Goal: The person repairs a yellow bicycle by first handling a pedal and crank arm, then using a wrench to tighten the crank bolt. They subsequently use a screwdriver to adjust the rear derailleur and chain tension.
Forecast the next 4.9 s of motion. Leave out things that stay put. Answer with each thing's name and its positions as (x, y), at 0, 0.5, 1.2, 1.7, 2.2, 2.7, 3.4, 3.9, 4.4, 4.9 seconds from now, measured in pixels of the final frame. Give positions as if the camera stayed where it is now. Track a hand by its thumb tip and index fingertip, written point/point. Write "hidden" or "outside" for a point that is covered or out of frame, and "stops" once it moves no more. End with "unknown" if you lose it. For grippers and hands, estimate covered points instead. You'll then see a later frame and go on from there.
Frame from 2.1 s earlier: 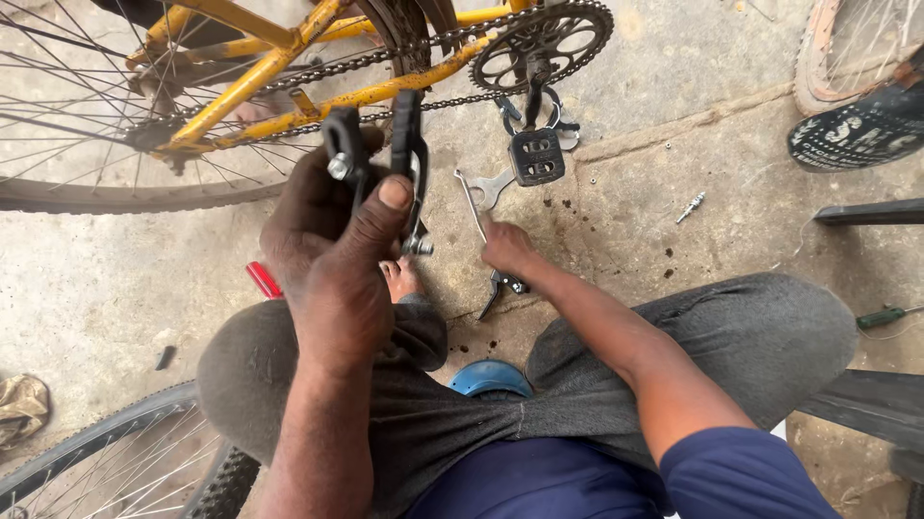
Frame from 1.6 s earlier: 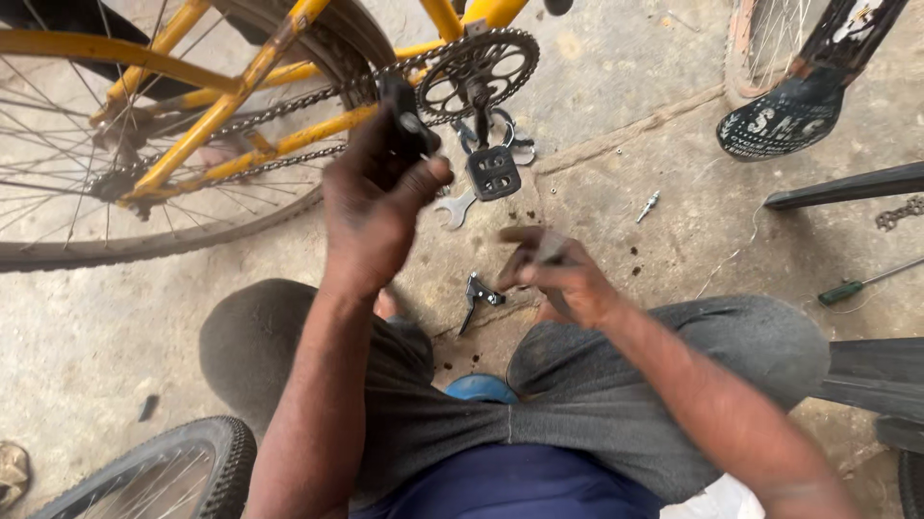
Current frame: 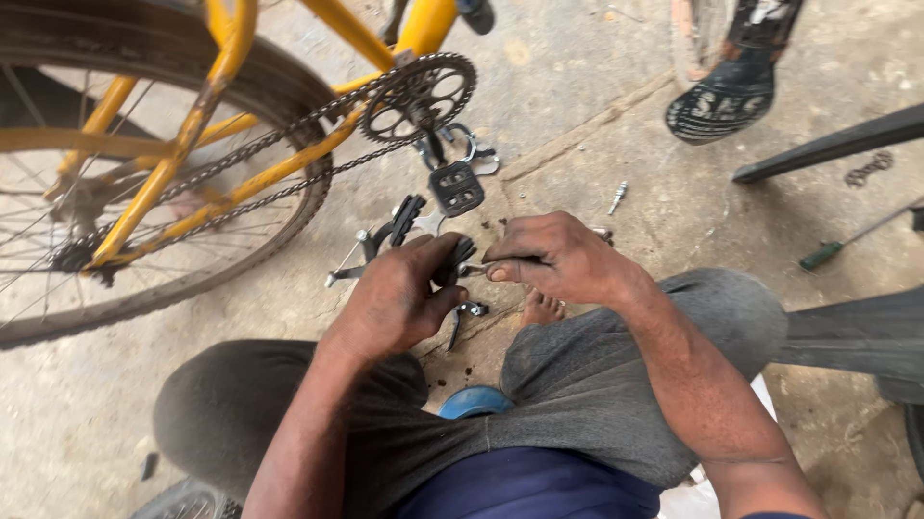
black bicycle brake caliper: (407, 238) (362, 211) (382, 224) (401, 216) (419, 235) (431, 246) (435, 241) (463, 279) (466, 268) (486, 260)
silver socket wrench: (488, 267) (498, 198) (462, 209) (482, 211) (469, 257) (503, 264) (490, 255) (473, 268) (511, 240) (517, 221)
left hand: (463, 286)/(463, 236) (405, 236)/(380, 202) (436, 250)/(410, 213) (450, 246)/(422, 198) (458, 275)/(450, 229) (471, 296)/(471, 247) (484, 279)/(463, 225) (476, 284)/(456, 221) (483, 289)/(469, 217) (492, 284)/(472, 258)
right hand: (492, 270)/(488, 264) (548, 174)/(536, 155) (476, 227)/(465, 195) (492, 223)/(481, 222) (477, 265)/(463, 276) (516, 271)/(511, 253) (481, 251)/(487, 243) (472, 245)/(481, 236) (488, 269)/(472, 240) (489, 232)/(473, 224)

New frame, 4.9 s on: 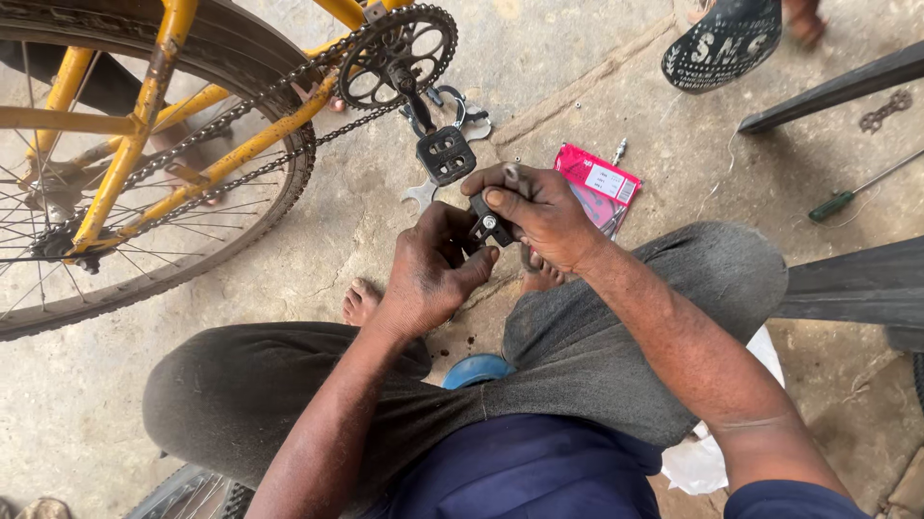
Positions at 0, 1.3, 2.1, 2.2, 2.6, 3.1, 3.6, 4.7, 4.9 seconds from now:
black bicycle brake caliper: (484, 228) (441, 252) (430, 223) (427, 220) (422, 214) (426, 211) (427, 220) stops
silver socket wrench: (515, 185) (508, 231) (531, 166) (531, 184) (443, 244) (518, 202) (524, 222) (528, 202) (516, 228)
left hand: (491, 252)/(470, 226) (408, 216)/(440, 241) (415, 201)/(440, 231) (413, 199)/(438, 229) (393, 193)/(423, 222) (418, 197)/(438, 227) (400, 189)/(433, 225) (429, 197)/(443, 222) (413, 193)/(431, 219)
right hand: (486, 197)/(469, 190) (446, 251)/(462, 225) (456, 237)/(464, 225) (453, 236)/(465, 224) (441, 249)/(447, 248) (456, 236)/(468, 222) (441, 237)/(456, 229) (456, 243)/(463, 236) (439, 239)/(446, 228)

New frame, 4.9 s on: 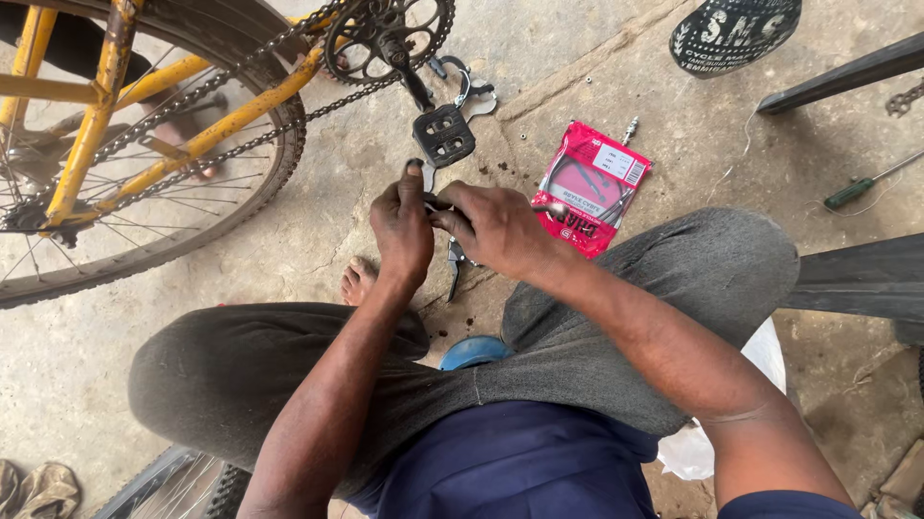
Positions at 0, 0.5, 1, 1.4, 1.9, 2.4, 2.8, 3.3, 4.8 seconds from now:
black bicycle brake caliper: (429, 199) (418, 194) (433, 173) (450, 208) (466, 204) (465, 207) (455, 193) (446, 202) (387, 218)
silver socket wrench: (520, 211) (435, 215) (514, 162) (485, 182) (500, 195) (493, 197) (500, 177) (503, 200) hidden
left hand: (414, 171)/(433, 199) (398, 167)/(422, 197) (395, 182)/(401, 218) (437, 229)/(410, 233) (444, 241)/(437, 244) (452, 237)/(445, 237) (444, 232)/(423, 242) (446, 248)/(419, 256) (383, 212)/(389, 192)
right hand: (440, 220)/(448, 209) (431, 216)/(437, 216) (495, 176)/(489, 153) (495, 191)/(476, 164) (511, 210)/(490, 190) (502, 212)/(473, 187) (510, 188)/(494, 171) (505, 212)/(483, 190) (418, 208)/(405, 189)

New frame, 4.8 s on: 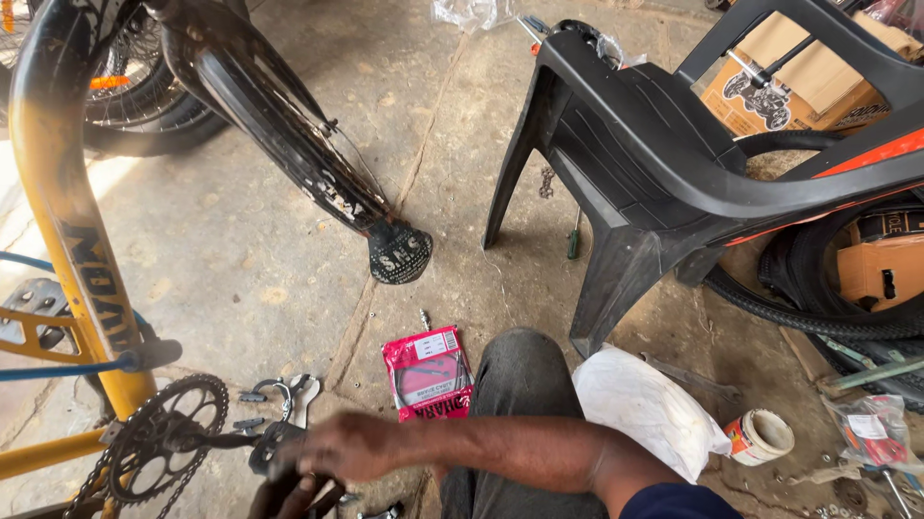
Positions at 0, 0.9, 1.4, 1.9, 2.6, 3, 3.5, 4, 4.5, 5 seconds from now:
black bicycle brake caliper: (306, 487) (301, 462) (297, 464) (295, 460) (299, 457) (301, 460) (307, 452) (300, 442) (305, 467) (309, 479)
left hand: (298, 485)/(296, 464) (305, 483)/(304, 465) (305, 471)/(304, 458) (304, 468)/(304, 459) (303, 462)/(303, 457) (288, 481)/(284, 477) (303, 463)/(296, 453) (309, 480)/(312, 458) (289, 478)/(287, 463) (302, 478)/(308, 466)
right hand: (299, 469)/(279, 464) (339, 438)/(308, 432) (333, 444)/(295, 438) (331, 440)/(293, 435) (346, 450)/(298, 437) (342, 422)/(299, 404) (338, 418)/(308, 399) (360, 423)/(326, 405) (325, 437)/(284, 426) (310, 461)/(271, 456)

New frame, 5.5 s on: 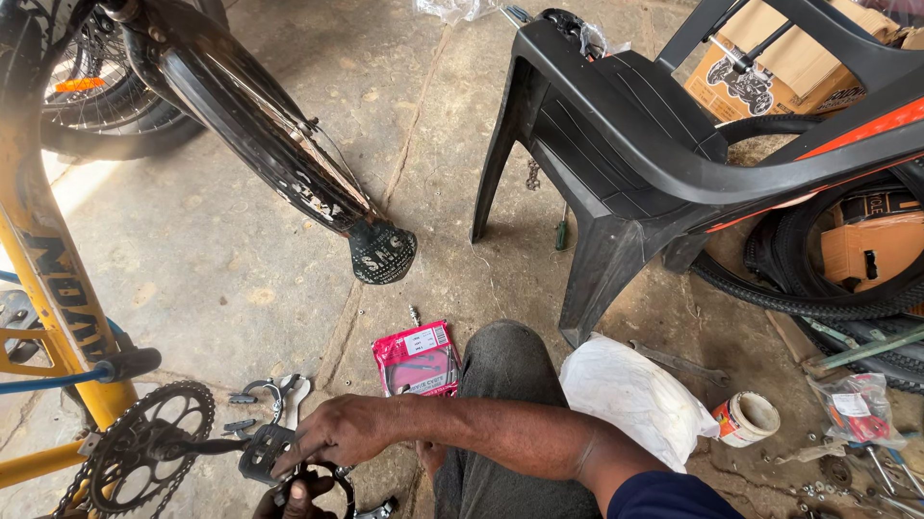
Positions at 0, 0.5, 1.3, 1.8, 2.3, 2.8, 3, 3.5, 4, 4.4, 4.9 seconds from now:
black bicycle brake caliper: (318, 486) (323, 479) (317, 485) (316, 485) (328, 441) (333, 443) (352, 441) (355, 437) (408, 462) (296, 449) (337, 456)
silver socket wrench: hidden hidden hidden hidden (345, 395) (343, 400) (352, 403) (373, 392) (374, 394) (391, 369) (333, 412)
left hand: (293, 477)/(318, 465) (268, 490)/(321, 465) (314, 473)/(328, 472) (252, 487)/(322, 455) (291, 448)/(330, 435) (294, 444)/(345, 431) (361, 431)/(368, 422) (327, 422)/(366, 417) (437, 457)/(432, 452) (299, 433)/(304, 434) (336, 448)/(342, 442)
right hand: (312, 470)/(276, 477) (316, 465)/(279, 468) (314, 466)/(276, 466) (320, 449)/(281, 455) (348, 404)/(320, 397) (348, 410)/(327, 400) (358, 410)/(334, 404) (411, 392)/(364, 383) (331, 398)/(312, 383) (351, 368)/(366, 371) (331, 417)/(309, 423)

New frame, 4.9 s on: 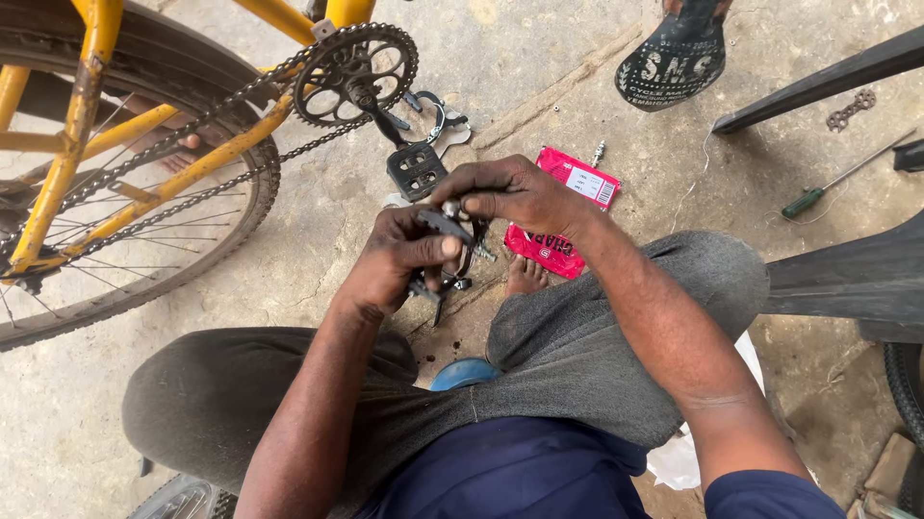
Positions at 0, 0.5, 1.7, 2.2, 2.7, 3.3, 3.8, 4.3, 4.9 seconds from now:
black bicycle brake caliper: (450, 248) (460, 260) (447, 242) (441, 225) (434, 219) (442, 231) (436, 250) (479, 297) (500, 312)
silver socket wrench: (469, 206) (480, 213) (471, 208) (477, 191) (465, 195) (476, 213) (457, 203) (483, 224) (474, 234)
left hand: (458, 241)/(459, 239) (462, 259)/(466, 255) (465, 236)/(460, 234) (462, 220)/(456, 219) (456, 214)/(453, 216) (467, 232)/(458, 237) (462, 257)/(451, 259) (509, 315)/(491, 310) (463, 293)/(465, 294)
right hand: (466, 209)/(440, 198) (483, 228)/(461, 216) (450, 209)/(468, 206) (473, 196)/(458, 171) (463, 207)/(445, 176) (489, 229)/(460, 199) (496, 199)/(461, 162) (463, 197)/(463, 155) (449, 194)/(459, 220)

